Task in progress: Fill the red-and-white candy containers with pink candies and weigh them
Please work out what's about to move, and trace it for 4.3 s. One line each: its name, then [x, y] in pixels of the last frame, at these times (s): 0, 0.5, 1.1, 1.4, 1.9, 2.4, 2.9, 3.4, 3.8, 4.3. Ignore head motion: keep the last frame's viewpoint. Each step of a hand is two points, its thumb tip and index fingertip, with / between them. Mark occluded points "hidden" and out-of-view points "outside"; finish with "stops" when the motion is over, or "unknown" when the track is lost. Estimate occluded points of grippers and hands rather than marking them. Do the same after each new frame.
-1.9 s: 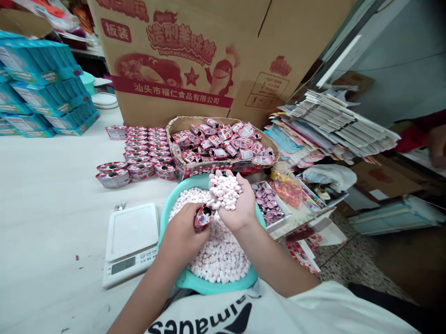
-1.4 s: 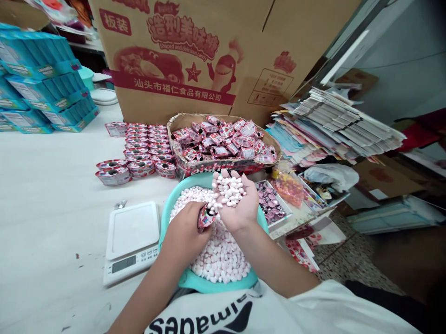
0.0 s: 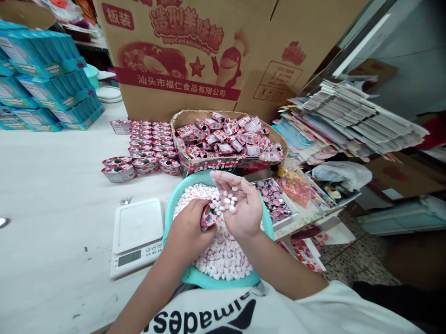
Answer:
red-and-white oval candy container: [210, 216] [210, 213] [204, 216] [203, 214] [208, 213] [206, 215] [204, 217] [206, 214] [198, 210] [198, 209]
left hand: [209, 223]/[212, 205] [209, 222]/[213, 203] [206, 221]/[212, 206] [206, 219]/[210, 204] [210, 219]/[214, 203] [209, 220]/[215, 203] [209, 220]/[215, 203] [210, 221]/[215, 204] [215, 216]/[211, 201] [212, 214]/[199, 196]
right hand: [240, 180]/[226, 177] [232, 185]/[222, 178] [215, 208]/[206, 208] [216, 210]/[209, 205] [223, 200]/[217, 193] [222, 206]/[215, 200] [213, 210]/[214, 199] [213, 211]/[217, 194] [224, 195]/[217, 190] [227, 197]/[217, 196]

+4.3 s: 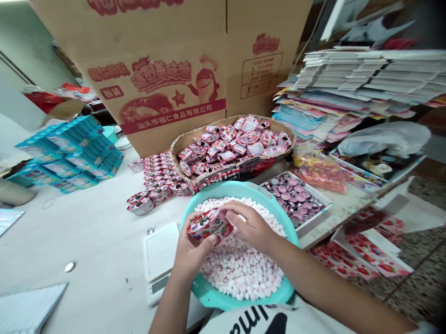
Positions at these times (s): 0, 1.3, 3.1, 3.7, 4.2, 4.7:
red-and-white oval candy container: [208, 227] [153, 252] stops
red-and-white oval candy container: hidden hidden [210, 224] [200, 218] [200, 217] [204, 222]
right hand: [225, 213]/[218, 213] [241, 151]/[242, 146] [209, 217]/[208, 220] [217, 210]/[212, 224] [216, 210]/[208, 222] [233, 184]/[226, 185]

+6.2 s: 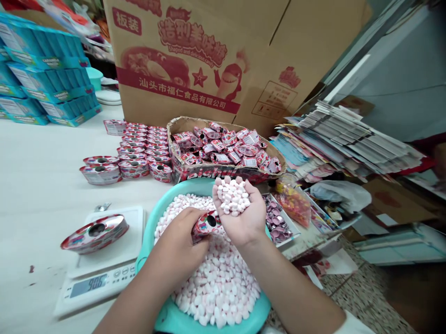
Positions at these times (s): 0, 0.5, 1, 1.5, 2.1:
left hand: [202, 236]/[215, 219] [200, 237]/[214, 217] [202, 236]/[215, 218] [204, 235]/[215, 220] [203, 237]/[211, 229]

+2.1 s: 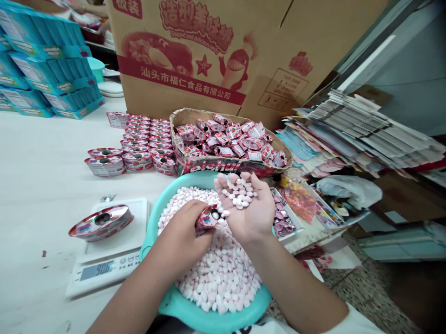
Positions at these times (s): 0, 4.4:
red-and-white oval candy container: [209, 219] [245, 216]
left hand: [206, 229]/[214, 221] [232, 235]/[240, 214]
right hand: [250, 174]/[246, 178] [180, 185]/[182, 172]

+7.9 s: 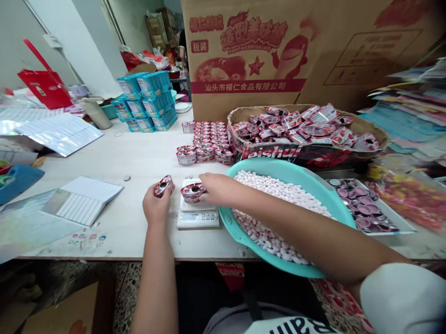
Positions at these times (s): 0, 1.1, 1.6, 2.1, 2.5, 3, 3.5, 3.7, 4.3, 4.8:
left hand: [171, 186]/[163, 184] [167, 188]/[149, 180] [164, 190]/[147, 189] [189, 210]/[178, 217] [161, 204]/[153, 206] [167, 202]/[159, 202] [168, 202]/[161, 201] [168, 202]/[162, 201] [164, 203]/[158, 203] [182, 202]/[168, 199]

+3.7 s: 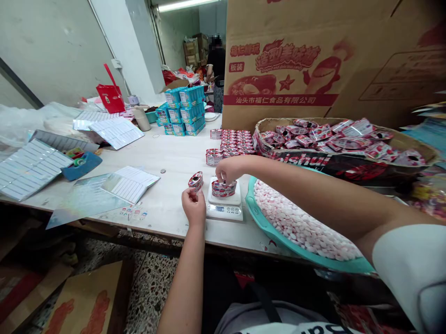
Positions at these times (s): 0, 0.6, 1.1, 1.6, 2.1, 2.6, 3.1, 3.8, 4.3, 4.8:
red-and-white oval candy container: [224, 188] [224, 188] [224, 188] [225, 186] [216, 159] [214, 162] [216, 159] [217, 154] [220, 156] [223, 155]
left hand: [201, 191]/[195, 190] [198, 191]/[193, 191] [215, 190]/[203, 186] [226, 185]/[231, 180] [218, 158]/[218, 157] [216, 160]/[216, 163] [220, 164]/[218, 149] [219, 159]/[219, 146] [221, 162]/[222, 146] [224, 162]/[225, 146]
right hand: [231, 184]/[221, 183] [291, 212]/[274, 194] [287, 211]/[278, 206] [288, 206]/[280, 201] [293, 197]/[283, 192] [292, 197]/[282, 192] stops

